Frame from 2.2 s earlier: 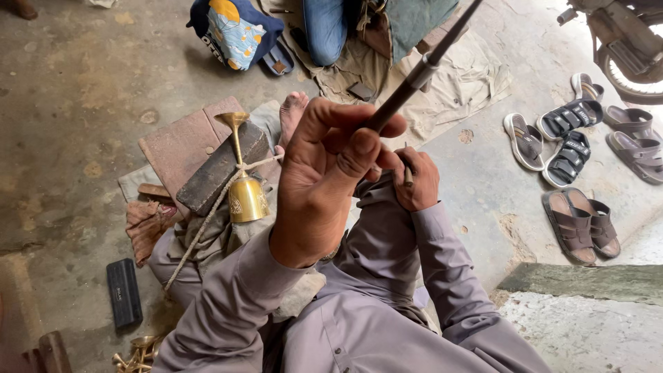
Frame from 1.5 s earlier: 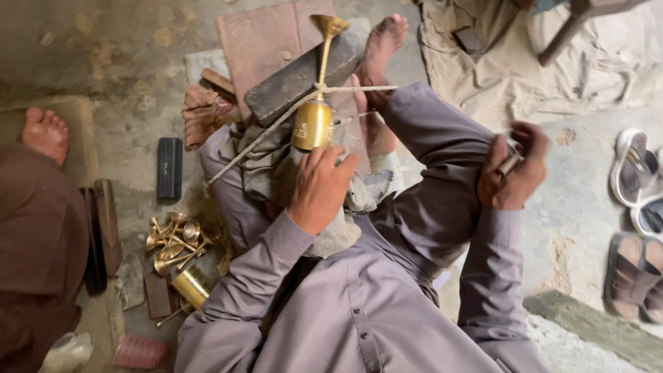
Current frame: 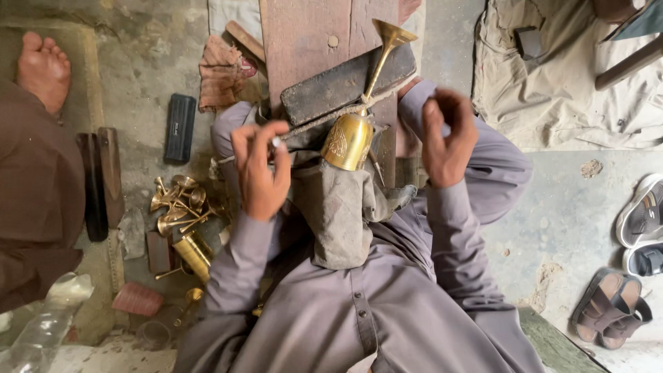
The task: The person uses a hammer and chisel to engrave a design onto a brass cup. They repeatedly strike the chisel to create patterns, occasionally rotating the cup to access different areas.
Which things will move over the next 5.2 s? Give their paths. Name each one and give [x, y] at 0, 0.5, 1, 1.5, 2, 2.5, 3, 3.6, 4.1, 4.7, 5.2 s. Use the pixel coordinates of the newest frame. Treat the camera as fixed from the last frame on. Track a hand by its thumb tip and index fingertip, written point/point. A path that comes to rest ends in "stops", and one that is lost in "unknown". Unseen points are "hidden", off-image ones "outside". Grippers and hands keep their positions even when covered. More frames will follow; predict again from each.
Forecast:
brass goblet: [353, 130] [354, 138] [350, 145] stops
wooden-handled chisel: [276, 143] [398, 43] [385, 49] [290, 58] [224, 162] [261, 134] [341, 97] [345, 94] [346, 95] [349, 100] [358, 106]
wooden mallet stick: hidden hidden hidden hidden hidden [505, 207] [535, 111] hidden hidden [423, 59] [438, 61]
dark rectangular block: [347, 85] [385, 82] [394, 79] [374, 73] stops
left hand: [291, 146]/[278, 124] [404, 53]/[406, 18] [395, 54]/[387, 38] [313, 53]/[308, 49] [232, 165]/[230, 158] [281, 135]/[264, 130] [360, 110]/[336, 91] [364, 108]/[342, 100] [365, 109]/[345, 100] [366, 113]/[343, 109] [372, 118]/[354, 112]
right hand: [427, 105]/[434, 92] [391, 107]/[401, 53] [402, 96]/[428, 45] [435, 132]/[448, 113] [349, 191]/[347, 181] [471, 209]/[495, 194] [499, 165]/[525, 141] unknown

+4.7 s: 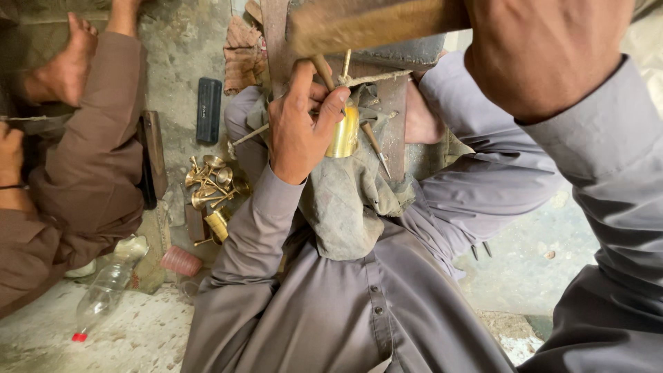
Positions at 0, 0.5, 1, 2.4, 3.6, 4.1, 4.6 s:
wooden-handled chisel: [325, 75] [335, 82] [350, 94] [387, 66] [382, 92] [372, 93] [369, 91]
wooden mallet stick: [399, 21] [422, 20] [460, 51] [503, 102] [485, 107] [457, 111] [464, 104]
left hand: [345, 89]/[321, 85] [351, 96]/[331, 88] [359, 104]/[347, 86] [382, 96]/[390, 53] [368, 112]/[376, 81] [364, 110]/[382, 68] [359, 110]/[372, 74]
right hand: [512, 16]/[486, 3] [527, 38]/outside [522, 65]/[503, 28] [481, 149]/[503, 127] [464, 167]/[485, 138] [470, 159]/[497, 138] [474, 152]/[496, 117]

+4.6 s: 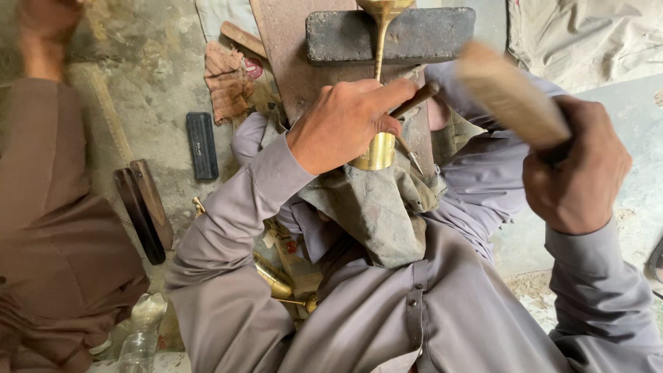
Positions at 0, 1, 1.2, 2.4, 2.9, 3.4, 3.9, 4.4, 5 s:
wooden-handled chisel: [411, 103] [361, 92] [354, 79] [367, 80] [372, 85] [385, 94] [399, 103] [382, 72] [430, 87]
wooden mallet stick: [515, 98] [501, 102] [572, 64] hidden hidden [495, 56] [545, 71] [560, 100] [572, 78]
left hand: [401, 123]/[414, 85] [384, 108]/[370, 82] [378, 89]/[350, 60] [392, 92]/[365, 85] [394, 95]/[368, 85] [401, 108]/[382, 91] [410, 115]/[401, 86] [405, 85]/[392, 59] [417, 104]/[429, 79]
right hand: [533, 145]/[557, 108] [572, 141]/[568, 101] [614, 132]/[614, 89] unknown

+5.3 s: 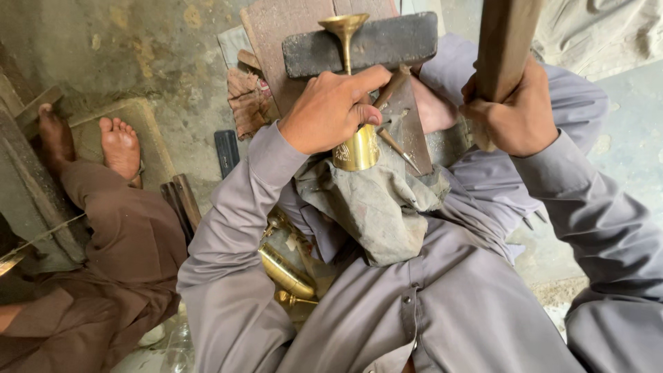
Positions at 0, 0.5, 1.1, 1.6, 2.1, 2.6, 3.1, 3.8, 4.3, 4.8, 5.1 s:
brass goblet: [355, 140] [355, 140] [355, 140] [355, 140] [355, 140] [337, 120] [345, 123] [343, 122] [335, 124] [335, 90] [340, 85]
wooden-handled chisel: [387, 91] [379, 101] [373, 95] [369, 100] [365, 97] hidden hidden hidden hidden hidden hidden
wooden mallet stick: [504, 57] [431, 71] [516, 44] [528, 43] [528, 26] [495, 134] [456, 133] stops
dark rectangular block: [359, 46] [359, 46] [359, 46] [359, 46] [359, 46] [359, 46] [339, 47] [316, 66] [311, 18] stops
orange-brown rag: [251, 103] [251, 103] [251, 103] [251, 103] [251, 103] [251, 103] [251, 103] [251, 103] [251, 103] [245, 82] [245, 82]
left hand: [382, 113]/[386, 81] [376, 114]/[383, 82] [369, 115]/[370, 87] [371, 119]/[369, 88] [365, 116]/[361, 87] [325, 122]/[317, 112] [376, 135]/[334, 110] [378, 140]/[343, 112] [380, 144]/[342, 112] [246, 93]/[229, 82] [237, 102]/[229, 91]
right hand: [471, 103]/[480, 77] [471, 101]/[477, 64] [470, 94]/[480, 74] [486, 91]/[496, 67] [493, 90]/[500, 60] [478, 174]/[515, 158] [384, 53]/outside [377, 55]/[370, 2] [414, 41]/[427, 2] [338, 122]/[365, 85] [340, 127]/[367, 80]

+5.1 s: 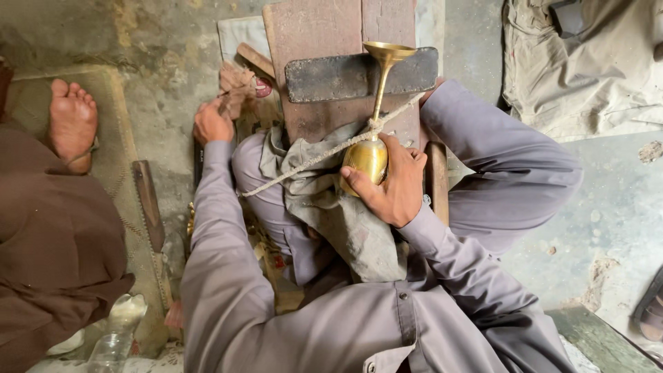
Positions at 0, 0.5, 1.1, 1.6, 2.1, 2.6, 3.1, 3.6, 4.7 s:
brass goblet: [368, 150] [379, 163] [383, 166] [390, 173] [397, 173] [406, 156] [408, 160] [408, 187] [351, 252]
wooden-handled chisel: hidden [266, 64] [337, 109] [354, 76] [344, 100] [354, 114] [356, 61] [377, 51] [323, 176]
dark rectangular block: [360, 76] [360, 76] [360, 76] [350, 84] [342, 89] [335, 82] stops
orange-brown rag: [238, 86] [273, 13] [396, 75] [397, 79] [390, 75] [372, 85] stops
left hand: [225, 105]/[219, 92] [272, 53]/[275, 36] [360, 115]/[362, 96] [381, 70]/[365, 62] [342, 112]/[348, 53] [367, 127]/[364, 62] [392, 72]/[365, 35] [409, 66]/[388, 48] [359, 203]/[324, 155]
right hand: [348, 177]/[380, 135] [350, 179]/[380, 138] [346, 179]/[376, 139] [345, 184]/[377, 141] [347, 184]/[379, 141] [347, 180]/[382, 137] [346, 188]/[379, 138] [352, 188]/[376, 140] [384, 63]/[397, 50]

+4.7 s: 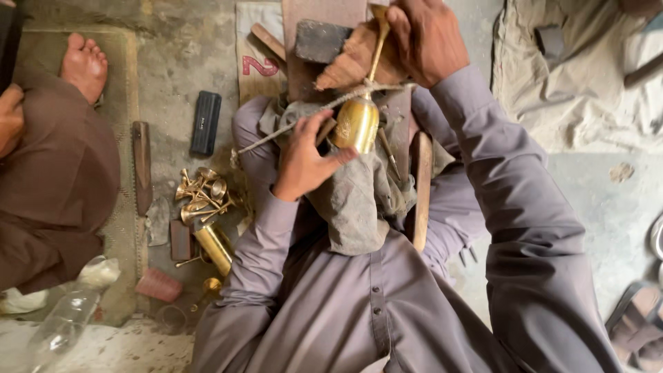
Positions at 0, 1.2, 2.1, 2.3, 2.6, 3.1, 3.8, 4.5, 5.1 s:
brass goblet: [359, 114] [360, 58] [379, 84] stops
wooden-handled chisel: [325, 132] [328, 125] [323, 74] [322, 67] [358, 67] [370, 73] [358, 78] [349, 96] [351, 111]
wooden mallet stick: [422, 191] [422, 191] [425, 179] [462, 174] [524, 100] [495, 46] [419, 53] [406, 63] [410, 89]
left hand: [356, 155]/[327, 116] [368, 151]/[328, 107] [342, 93]/[332, 78] [348, 81]/[333, 65] [371, 88]/[356, 53] [377, 92]/[365, 62] [367, 93]/[353, 68] [362, 110]/[341, 85] [361, 118]/[344, 99]
right hand: [390, 10]/[400, 8] [383, 17]/[383, 13] [440, 188]/[435, 186] [465, 194]/[465, 189] [493, 157]/[510, 131] [503, 75]/[506, 35] [493, 60]/[479, 40] [491, 83]/[478, 42] [494, 100]/[481, 57]

